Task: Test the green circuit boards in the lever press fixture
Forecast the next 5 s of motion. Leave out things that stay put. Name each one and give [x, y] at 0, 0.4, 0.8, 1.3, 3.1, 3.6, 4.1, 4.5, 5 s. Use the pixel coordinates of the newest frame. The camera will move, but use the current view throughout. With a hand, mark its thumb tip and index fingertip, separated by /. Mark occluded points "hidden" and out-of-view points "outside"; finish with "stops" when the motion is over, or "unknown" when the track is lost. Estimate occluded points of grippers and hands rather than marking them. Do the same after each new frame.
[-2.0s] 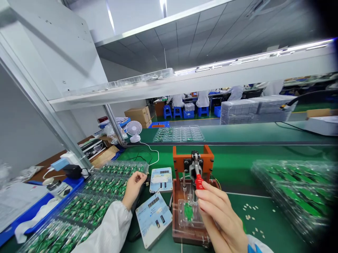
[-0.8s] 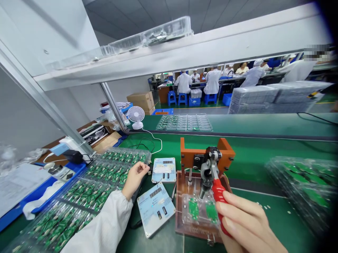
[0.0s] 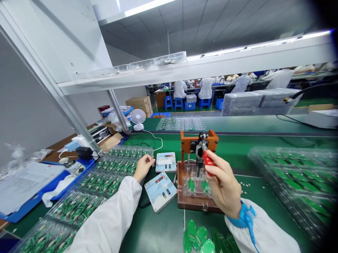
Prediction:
red-handled press lever: [208, 161] [210, 159] [201, 114] stops
left hand: [155, 159]/[151, 161] [155, 160]/[151, 162] [155, 160]/[152, 162] [164, 163]/[164, 163] unknown
right hand: [208, 172]/[203, 167] [212, 168]/[206, 161] [200, 103]/[194, 109] [220, 173]/[214, 169] outside outside [330, 218]/outside outside/[233, 240] outside/[230, 237]

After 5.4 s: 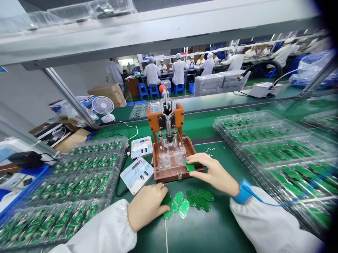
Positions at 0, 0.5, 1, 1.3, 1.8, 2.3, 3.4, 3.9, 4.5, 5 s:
red-handled press lever: [163, 89] [163, 89] [163, 89] [163, 89] [163, 89] [163, 89] [171, 124] stops
green oval circuit board: [167, 200] [171, 198] [168, 161] [170, 161] [170, 162] [164, 160] stops
green oval circuit board: [191, 167] [179, 160] [180, 159] [180, 159] [181, 159] [176, 158] stops
left hand: [167, 209]/[167, 196] [167, 195]/[172, 197] [159, 161]/[165, 161] [161, 160]/[165, 162] [165, 170]/[169, 163] [135, 148]/[138, 144] [139, 151]/[142, 149] [144, 158]/[142, 146] [149, 175]/[146, 151] [143, 177]/[142, 151]
right hand: [190, 173]/[188, 165] [178, 163]/[177, 158] [180, 163]/[177, 159] [180, 162]/[177, 159] [180, 163]/[177, 161] [194, 118]/[192, 111] [176, 134]/[161, 122] [175, 149]/[168, 134] stops

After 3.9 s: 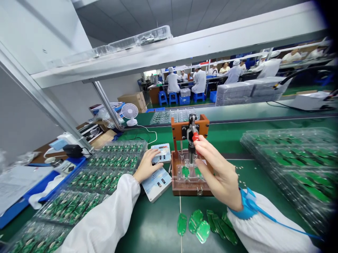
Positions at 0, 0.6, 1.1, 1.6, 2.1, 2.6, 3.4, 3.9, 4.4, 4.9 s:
left hand: [162, 164]/[161, 152] [166, 183]/[164, 157] [160, 184]/[160, 157] [160, 186]/[161, 157] [162, 175]/[160, 154] [145, 149]/[141, 152] stops
right hand: [199, 161]/[196, 146] [198, 162]/[196, 146] [199, 163]/[196, 147] [198, 163]/[195, 147] [198, 163]/[196, 147] [206, 158]/[196, 143] [198, 161]/[196, 144] stops

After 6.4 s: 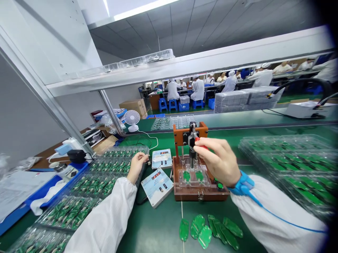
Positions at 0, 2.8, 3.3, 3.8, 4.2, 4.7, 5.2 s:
red-handled press lever: [199, 143] [189, 109] stops
right hand: [201, 149]/[192, 144] [294, 135]/[296, 135] [298, 131]/[302, 131] [298, 167]/[291, 167] [245, 245]/[234, 240] [250, 239]/[225, 220] [243, 238]/[227, 218]

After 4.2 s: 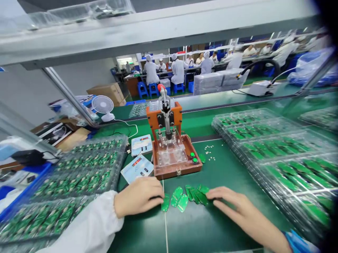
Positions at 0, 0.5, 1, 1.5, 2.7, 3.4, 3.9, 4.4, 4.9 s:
red-handled press lever: [161, 88] [161, 88] [161, 88] [161, 88] [161, 88] [161, 88] [161, 88] [160, 83] [168, 121]
green oval circuit board: [165, 202] [165, 204] [165, 205] [165, 204] [167, 159] stops
green oval circuit board: [204, 190] [205, 191] [207, 190] [178, 157] [178, 157] [178, 157] [175, 156] stops
left hand: [162, 199]/[163, 201] [164, 215]/[166, 208] [163, 215]/[165, 207] [164, 216]/[165, 206] [166, 163]/[168, 159] [151, 158]/[154, 152] [126, 146]/[128, 146] [128, 146]/[126, 149] [130, 148]/[128, 150]
right hand: [212, 203]/[205, 201] [216, 196]/[199, 188] [211, 198]/[200, 186] [178, 161]/[175, 155] [180, 161]/[176, 157] [180, 161]/[176, 157] [190, 141]/[184, 139] [155, 66]/[153, 79] [173, 128]/[159, 116]

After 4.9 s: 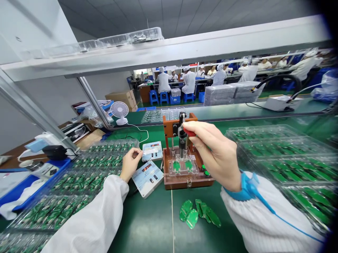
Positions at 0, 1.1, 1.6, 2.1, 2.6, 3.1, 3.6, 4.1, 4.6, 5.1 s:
red-handled press lever: [189, 131] [186, 138] stops
left hand: [143, 152]/[140, 154] [158, 178]/[156, 154] [157, 176]/[154, 152] [154, 181]/[153, 155] [153, 182]/[153, 156] [141, 151]/[139, 149] [136, 148]/[131, 153] [133, 150]/[133, 149] stops
right hand: [193, 138]/[182, 127] [188, 157]/[188, 138] [186, 158]/[187, 139] [186, 159]/[187, 139] [186, 158]/[187, 138] [186, 158]/[187, 139] [187, 158]/[186, 140] [187, 158]/[186, 139] [188, 159]/[191, 143] [188, 159]/[189, 147]

